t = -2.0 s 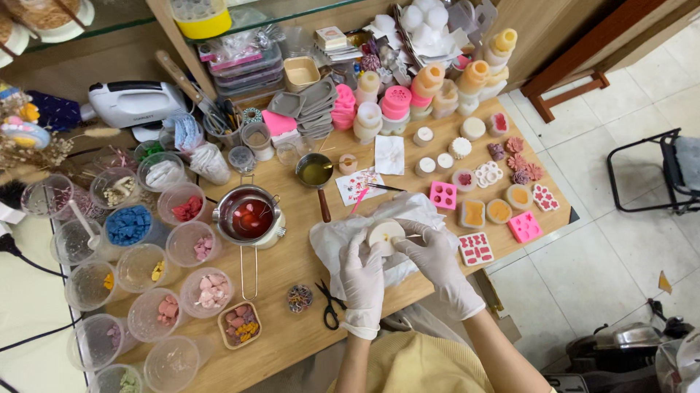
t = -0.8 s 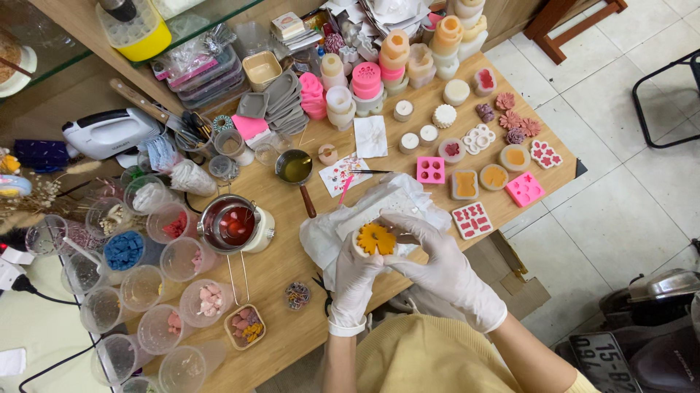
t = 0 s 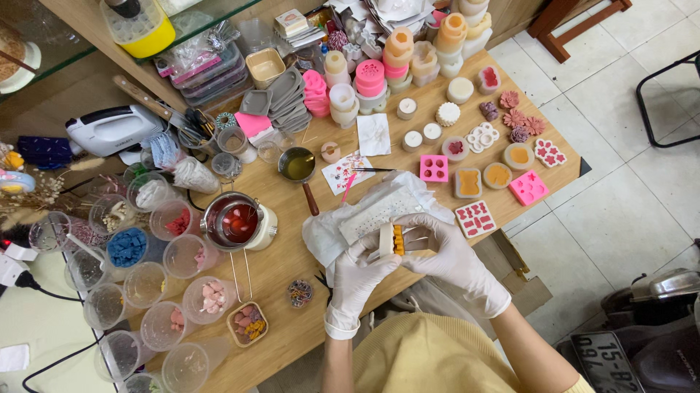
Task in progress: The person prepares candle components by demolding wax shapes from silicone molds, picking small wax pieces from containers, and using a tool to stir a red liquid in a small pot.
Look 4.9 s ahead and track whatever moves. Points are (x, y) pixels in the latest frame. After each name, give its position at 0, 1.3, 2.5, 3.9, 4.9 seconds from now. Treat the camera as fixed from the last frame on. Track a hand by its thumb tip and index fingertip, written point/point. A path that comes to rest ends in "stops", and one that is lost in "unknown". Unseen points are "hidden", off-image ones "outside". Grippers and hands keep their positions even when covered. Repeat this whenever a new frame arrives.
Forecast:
round white silicone flower mold: (386, 241) (368, 237) (359, 248) (333, 254) (348, 256)
orange wax flower: (398, 240) (418, 233) (575, 179) (553, 177) (553, 177)
left hand: (396, 262)/(389, 241) (366, 245)/(364, 234) (345, 233)/(348, 230) (313, 233)/(340, 225) (333, 232)/(340, 234)
right hand: (403, 262)/(397, 224) (425, 249)/(415, 214) (584, 183)/(580, 181) (355, 263)/(351, 235) (411, 208)/(408, 203)

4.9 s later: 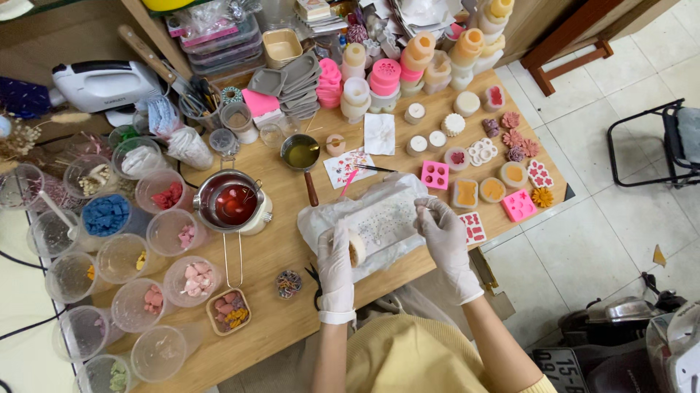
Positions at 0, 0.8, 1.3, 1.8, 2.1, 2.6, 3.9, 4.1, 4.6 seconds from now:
round white silicone flower mold: (355, 250) (443, 224) (496, 220) (504, 211) (497, 216) stops
round translucent silicone mold: (492, 190) (492, 190) (492, 190) (492, 190) (492, 190) (489, 187) (370, 272) stops
orange wax flower: (492, 189) (492, 189) (492, 189) (492, 189) (492, 189) (488, 187) (370, 271) stops
left hand: (341, 225)/(345, 229) (380, 235)/(379, 222) (377, 235)/(378, 226) (356, 248)/(356, 237) (347, 253)/(347, 242) (317, 268)/(320, 258) (350, 257)/(363, 248) (347, 261)/(357, 253) (352, 260)/(364, 255)
right hand: (420, 209)/(416, 204) (432, 240)/(456, 211) (488, 231)/(513, 224) (493, 208)/(498, 198) (450, 204)/(486, 187) (490, 197)/(491, 171) (444, 220)/(470, 183) (450, 216)/(476, 186) (448, 220)/(467, 188)

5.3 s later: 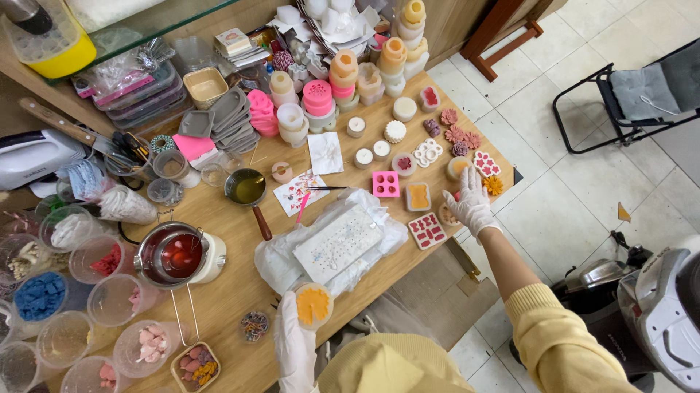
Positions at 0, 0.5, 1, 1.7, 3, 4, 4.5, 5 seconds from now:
round translucent silicone mold: (313, 307) (323, 301) (323, 290) (304, 295) (313, 311) (321, 317) (332, 298) (326, 278)
orange wax flower: (313, 306) (323, 300) (323, 289) (305, 293) (315, 309) (324, 315) (334, 296) (328, 277)
left hand: (286, 300)/(297, 289) (298, 292)/(306, 283) (298, 286)/(307, 273) (278, 297)/(286, 282) (284, 299)/(301, 289) (301, 301)/(314, 302) (264, 289)/(286, 284) (232, 258)/(237, 258)
right hand: (443, 194)/(466, 167) (437, 188)/(458, 165) (438, 188)/(450, 165) (327, 281)/(323, 288) (339, 289)/(319, 294) (331, 287)/(310, 301) (339, 273)/(331, 284) (346, 261)/(342, 272)

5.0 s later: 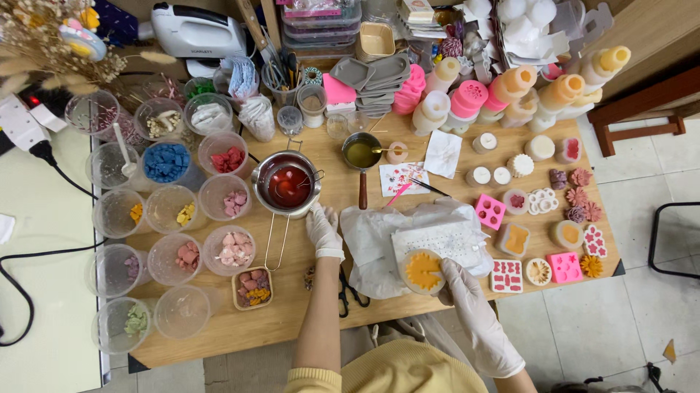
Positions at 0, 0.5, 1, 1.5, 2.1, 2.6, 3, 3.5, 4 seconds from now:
round translucent silicone mold: (422, 272) (425, 267) (421, 284) (446, 333) (448, 316) (444, 325) (449, 293) (431, 265) (427, 256)
orange wax flower: (422, 271) (425, 266) (421, 283) (446, 332) (448, 314) (444, 324) (450, 292) hidden hidden
left hand: (316, 204)/(316, 204) (312, 205)/(324, 204) (406, 259)/(414, 259) (446, 298)/(450, 298) (433, 286)/(440, 281) (447, 283)/(453, 287) (444, 319)/(455, 282) (430, 267)/(425, 247) (424, 257)/(416, 239)
right hand: (448, 266)/(436, 273) (451, 264)/(436, 272) (446, 285)/(433, 291) (464, 303)/(442, 306) (471, 292)/(446, 294) (463, 295)/(434, 290) (471, 280)/(447, 290) (441, 269)/(439, 253) (436, 261)/(441, 247)

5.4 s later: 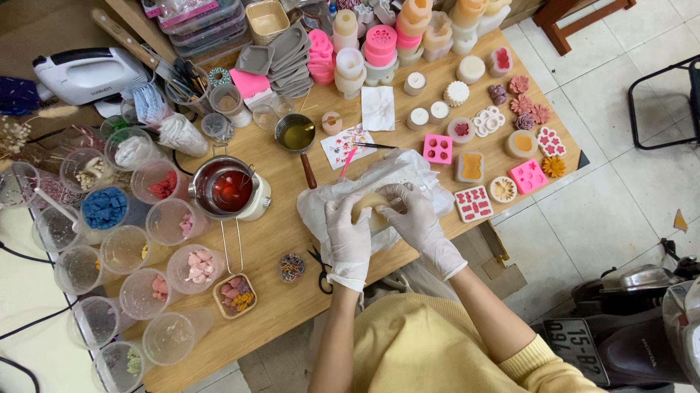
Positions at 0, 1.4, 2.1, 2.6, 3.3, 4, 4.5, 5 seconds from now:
round translucent silicone mold: (372, 211) (367, 228) (366, 230) (372, 227) (367, 227) (369, 226) stops
left hand: (370, 211)/(361, 197) (360, 239)/(374, 209) (371, 227)/(380, 214) (365, 223)/(376, 224) (371, 221)/(371, 211) (364, 225)/(371, 213) (362, 228)/(373, 207) (368, 231)/(376, 210)
right hand: (381, 212)/(383, 192) (371, 259)/(384, 208) (374, 256)/(380, 212) (375, 250)/(385, 209) (376, 253)/(378, 209) (380, 254)/(388, 201) (374, 263)/(389, 205) (382, 258)/(387, 201)

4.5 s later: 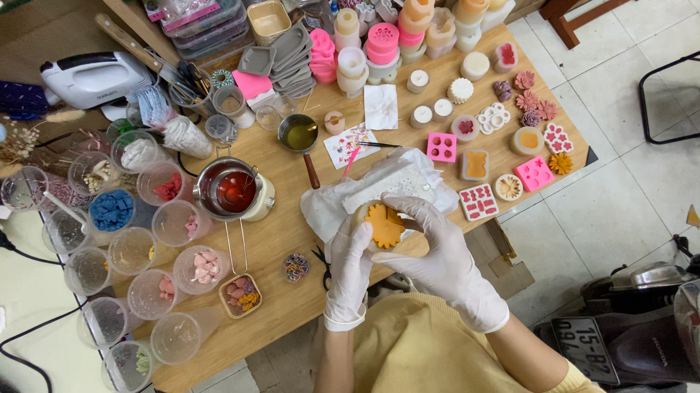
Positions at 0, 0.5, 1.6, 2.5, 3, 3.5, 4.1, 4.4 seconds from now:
round translucent silicone mold: (376, 225) (375, 223) (340, 231) (363, 221) (366, 221) (367, 216) (367, 221) (364, 221)
orange wax flower: (384, 225) (386, 224) (338, 229) (371, 223) (375, 220) (378, 215) (382, 216) (384, 214)
small orange wax fragment: hidden (399, 216) (396, 200) (396, 192) stops
left hand: (364, 225)/(375, 204) (369, 228)/(377, 207) (308, 222)/(339, 209) (354, 222)/(363, 211) (359, 220)/(366, 217) (366, 223)/(368, 217) (357, 218)/(366, 216) (349, 216)/(351, 212)
right hand: (375, 260)/(390, 201) (383, 255)/(388, 197) (399, 204)/(394, 192) (369, 242)/(370, 207) (376, 240)/(371, 204) (374, 234)/(374, 201) (388, 220)/(378, 197) (393, 213)/(377, 197)

